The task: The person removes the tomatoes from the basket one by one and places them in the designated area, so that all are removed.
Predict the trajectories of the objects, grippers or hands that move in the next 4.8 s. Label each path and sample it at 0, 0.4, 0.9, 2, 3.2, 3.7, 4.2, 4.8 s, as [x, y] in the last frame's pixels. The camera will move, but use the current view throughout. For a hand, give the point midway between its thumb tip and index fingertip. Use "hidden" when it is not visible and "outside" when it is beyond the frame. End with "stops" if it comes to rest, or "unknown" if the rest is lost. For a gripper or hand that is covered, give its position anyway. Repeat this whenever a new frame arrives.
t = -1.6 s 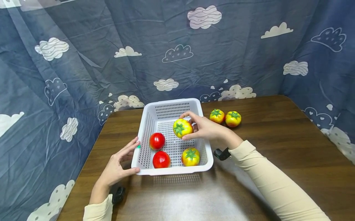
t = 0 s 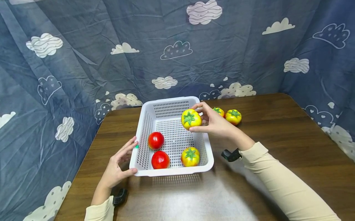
yellow and red tomato: [191, 120] [200, 116] [211, 114] [231, 110] [253, 110] [257, 112] [255, 116] [254, 117]
right hand: [196, 119] [205, 115] [215, 113] [233, 107] [256, 106] [260, 108] [258, 113] [258, 113]

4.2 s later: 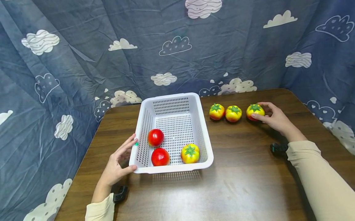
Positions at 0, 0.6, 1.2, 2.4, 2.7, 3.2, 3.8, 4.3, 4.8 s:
right hand: [259, 109] [258, 110] [257, 110] [249, 95] [227, 95] [192, 105] [177, 108] [161, 118] [158, 129]

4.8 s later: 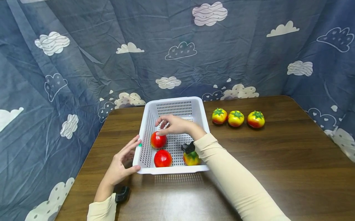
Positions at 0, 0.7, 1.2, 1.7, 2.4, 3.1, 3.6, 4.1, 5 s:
yellow and red tomato: [159, 140] [158, 140] [158, 139] [160, 142] [161, 139] [164, 138] [164, 138] [162, 136] [174, 127]
right hand: [162, 131] [161, 135] [162, 137] [165, 139] [164, 136] [166, 138] [165, 137] [165, 135] [178, 127]

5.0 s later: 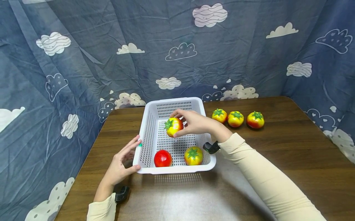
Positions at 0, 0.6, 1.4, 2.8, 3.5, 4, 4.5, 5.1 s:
yellow and red tomato: [174, 127] [183, 124] [198, 121] [211, 118] [220, 121] [222, 128] [221, 131] [221, 131]
right hand: [178, 127] [187, 124] [201, 120] [216, 117] [224, 120] [226, 127] [226, 129] [225, 130]

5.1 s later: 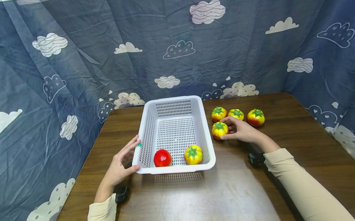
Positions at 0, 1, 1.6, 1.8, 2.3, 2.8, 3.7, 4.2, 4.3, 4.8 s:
right hand: [225, 129] [227, 121] [208, 115] [197, 119] [170, 133] [163, 151] [161, 159] [162, 159] [163, 159] [167, 151]

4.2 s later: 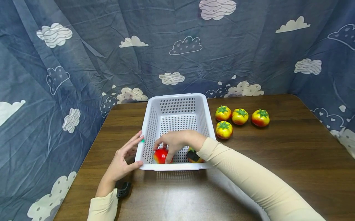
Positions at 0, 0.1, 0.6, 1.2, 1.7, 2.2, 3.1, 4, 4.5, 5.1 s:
yellow and red tomato: [163, 156] [163, 156] [168, 150] [175, 137] [181, 131] [190, 127] [203, 123] [211, 124] [213, 124] [217, 125]
right hand: [165, 157] [166, 156] [171, 149] [179, 136] [187, 129] [194, 126] [209, 122] [217, 122] [220, 123] [224, 124]

